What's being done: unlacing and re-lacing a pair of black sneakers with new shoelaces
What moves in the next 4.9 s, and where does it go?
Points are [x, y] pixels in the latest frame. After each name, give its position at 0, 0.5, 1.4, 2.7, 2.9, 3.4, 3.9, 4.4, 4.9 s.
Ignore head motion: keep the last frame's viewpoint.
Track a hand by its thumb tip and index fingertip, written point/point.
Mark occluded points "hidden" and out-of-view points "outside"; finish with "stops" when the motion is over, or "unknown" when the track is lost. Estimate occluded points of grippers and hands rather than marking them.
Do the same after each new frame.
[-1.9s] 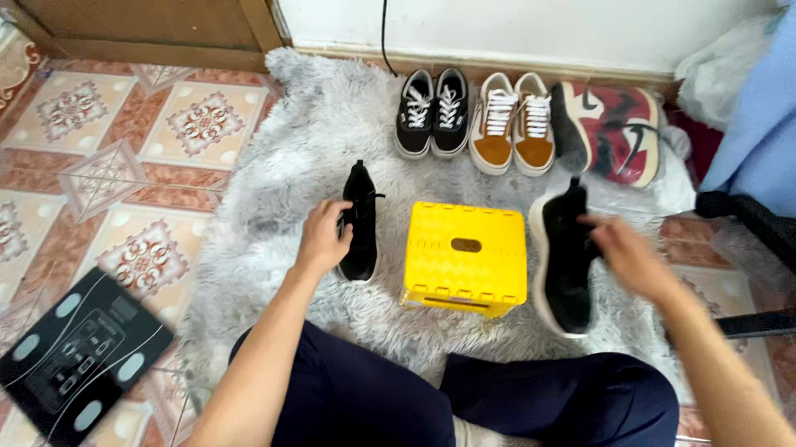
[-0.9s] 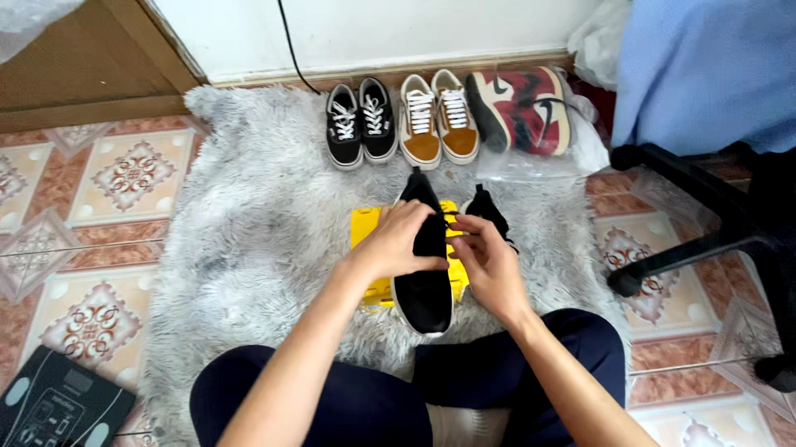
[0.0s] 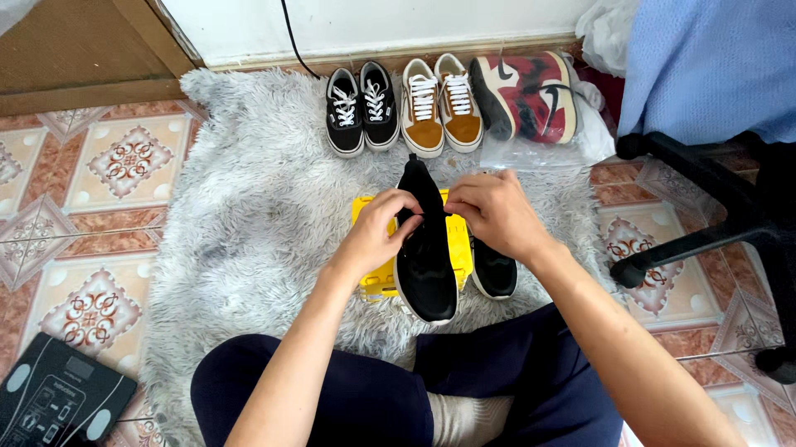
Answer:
left hand: [421, 219]/[422, 214] [409, 229]/[412, 218] [229, 190]/[257, 229] [392, 198]/[391, 217] [412, 208]/[416, 197] [438, 213]/[442, 215] [425, 267]/[421, 264] [419, 268]/[409, 269] [425, 261]/[421, 257]
right hand: [446, 204]/[448, 213] [499, 253]/[490, 268] [594, 174]/[568, 229] [454, 192]/[446, 212] [444, 194]/[443, 214] [411, 306]/[461, 247] [457, 259]/[454, 260] [440, 265]/[449, 264] [445, 255]/[445, 255]

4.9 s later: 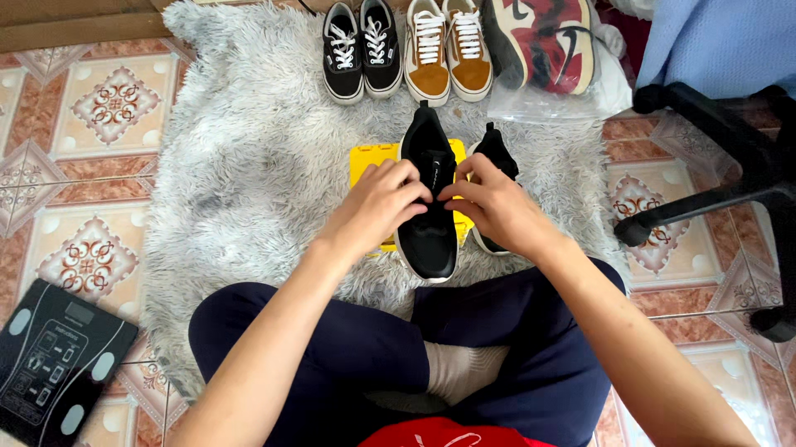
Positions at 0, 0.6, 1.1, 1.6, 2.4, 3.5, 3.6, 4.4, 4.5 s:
left hand: [425, 207]/[422, 203] [420, 205]/[416, 206] [411, 195]/[414, 191] [423, 195]/[419, 194] [413, 183]/[417, 171] [426, 170]/[399, 182] [426, 170]/[401, 183] [425, 158]/[416, 185] [426, 151]/[412, 182]
right hand: [447, 201]/[447, 201] [448, 203]/[455, 206] [458, 188]/[455, 188] [448, 188]/[448, 189] [445, 192]/[447, 191] [444, 190]/[444, 189] [445, 190]/[444, 191] [463, 211]/[464, 202] [446, 224]/[453, 209]

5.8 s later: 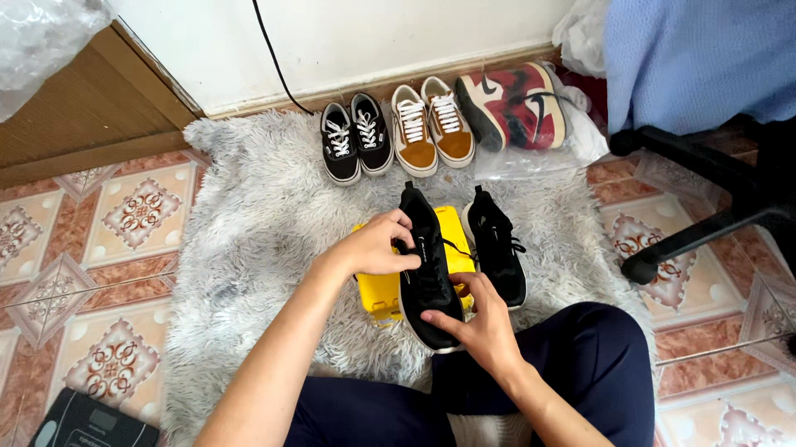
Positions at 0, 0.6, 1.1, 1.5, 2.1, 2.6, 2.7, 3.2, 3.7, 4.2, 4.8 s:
left hand: [417, 262]/[411, 258] [413, 235]/[418, 244] [408, 227]/[418, 243] [413, 229]/[413, 248] [427, 254]/[417, 249] [417, 257]/[418, 252] [417, 258]/[419, 252] [409, 264]/[420, 251] [409, 268]/[420, 251] [415, 272]/[424, 249] [417, 274]/[427, 242]
right hand: [426, 316]/[448, 283] [456, 275]/[454, 265] [437, 247]/[438, 248] [446, 246]/[448, 243] [442, 255]/[449, 242] [459, 242]/[459, 237] [450, 256]/[453, 253] [452, 259]/[446, 263] [445, 249]/[445, 242] [450, 245]/[448, 241] [458, 241]/[459, 238]

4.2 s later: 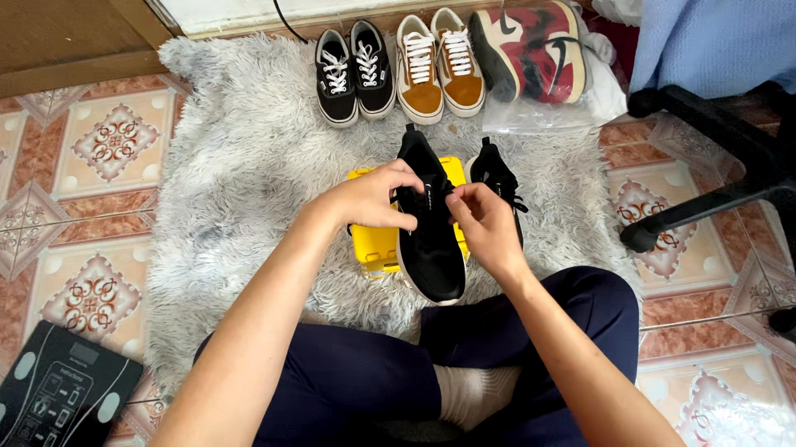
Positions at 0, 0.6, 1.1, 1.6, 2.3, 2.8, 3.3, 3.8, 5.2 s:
left hand: [413, 226]/[424, 202] [414, 228]/[426, 195] [413, 234]/[413, 200] [412, 232]/[410, 196] [423, 208]/[429, 201] [409, 207]/[408, 203] [428, 183]/[414, 196] [414, 173]/[404, 202] [433, 189]/[429, 190]
right hand: [452, 199]/[450, 195] [461, 196]/[463, 192] [407, 259]/[449, 202] [409, 261]/[449, 206] [402, 259]/[451, 204] [402, 255]/[457, 204] [444, 176]/[441, 192] [452, 171]/[465, 197] [442, 221]/[438, 199]

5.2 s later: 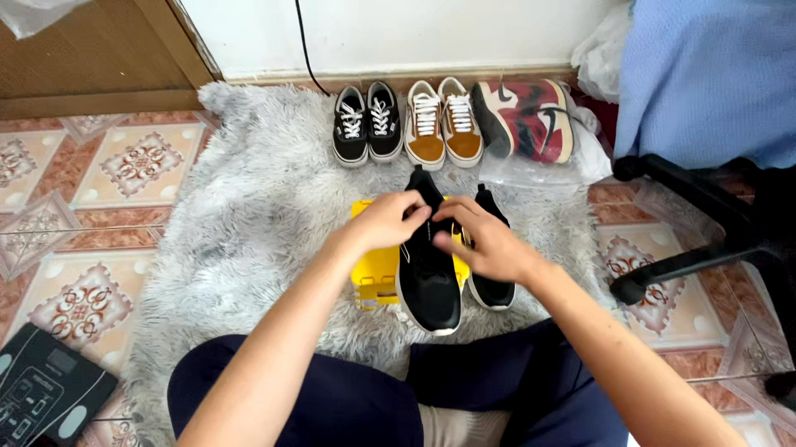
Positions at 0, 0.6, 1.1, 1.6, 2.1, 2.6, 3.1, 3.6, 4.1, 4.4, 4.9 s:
black sneaker with white sole: [428, 253] [420, 235] [406, 235] [409, 235] [408, 234] [408, 233] [407, 235] [406, 242] [411, 235] stops
left hand: [429, 211]/[426, 215] [430, 203]/[426, 203] [414, 191]/[418, 194] [380, 203]/[385, 221] [398, 245]/[400, 246] [378, 223]/[384, 225] [410, 301]/[412, 290] [409, 344]/[406, 329] [384, 238]/[361, 238] [399, 226]/[397, 232] [425, 263]/[422, 258]
right hand: [436, 238]/[433, 219] [395, 296]/[448, 206] [392, 279]/[447, 217] [447, 206]/[441, 209] [442, 229]/[433, 239] [459, 198]/[448, 208] [434, 289]/[428, 288] [431, 335]/[428, 331] [444, 244]/[462, 250] [436, 235]/[436, 228] [416, 266]/[413, 263]

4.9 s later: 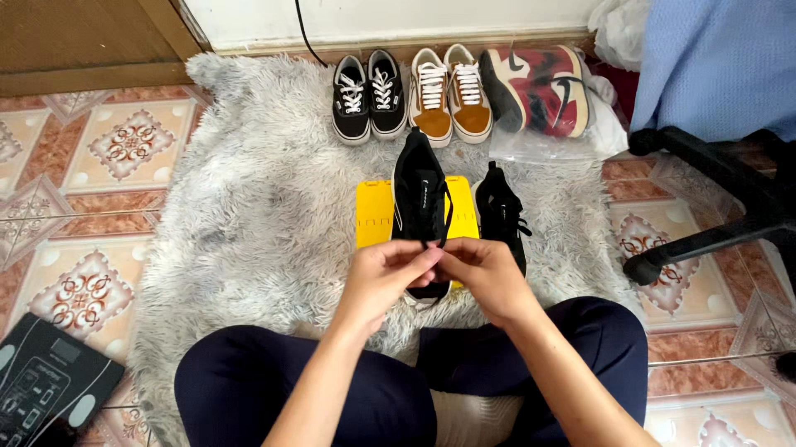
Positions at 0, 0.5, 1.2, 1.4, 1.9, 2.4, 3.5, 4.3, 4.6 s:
left hand: [438, 253]/[433, 247] [433, 237]/[429, 241] [418, 242]/[412, 247] [428, 237]/[427, 242] [445, 238]/[437, 234] [438, 229]/[431, 226] [443, 237]/[438, 228] [439, 234]/[432, 234] [413, 235]/[412, 231]
right hand: [428, 255]/[425, 252] [435, 242]/[435, 241] [439, 247]/[438, 251] [442, 249]/[447, 253] [434, 258]/[443, 253] [454, 253]/[453, 244] [429, 219]/[442, 219] [435, 235]/[452, 232] [465, 181]/[478, 178]

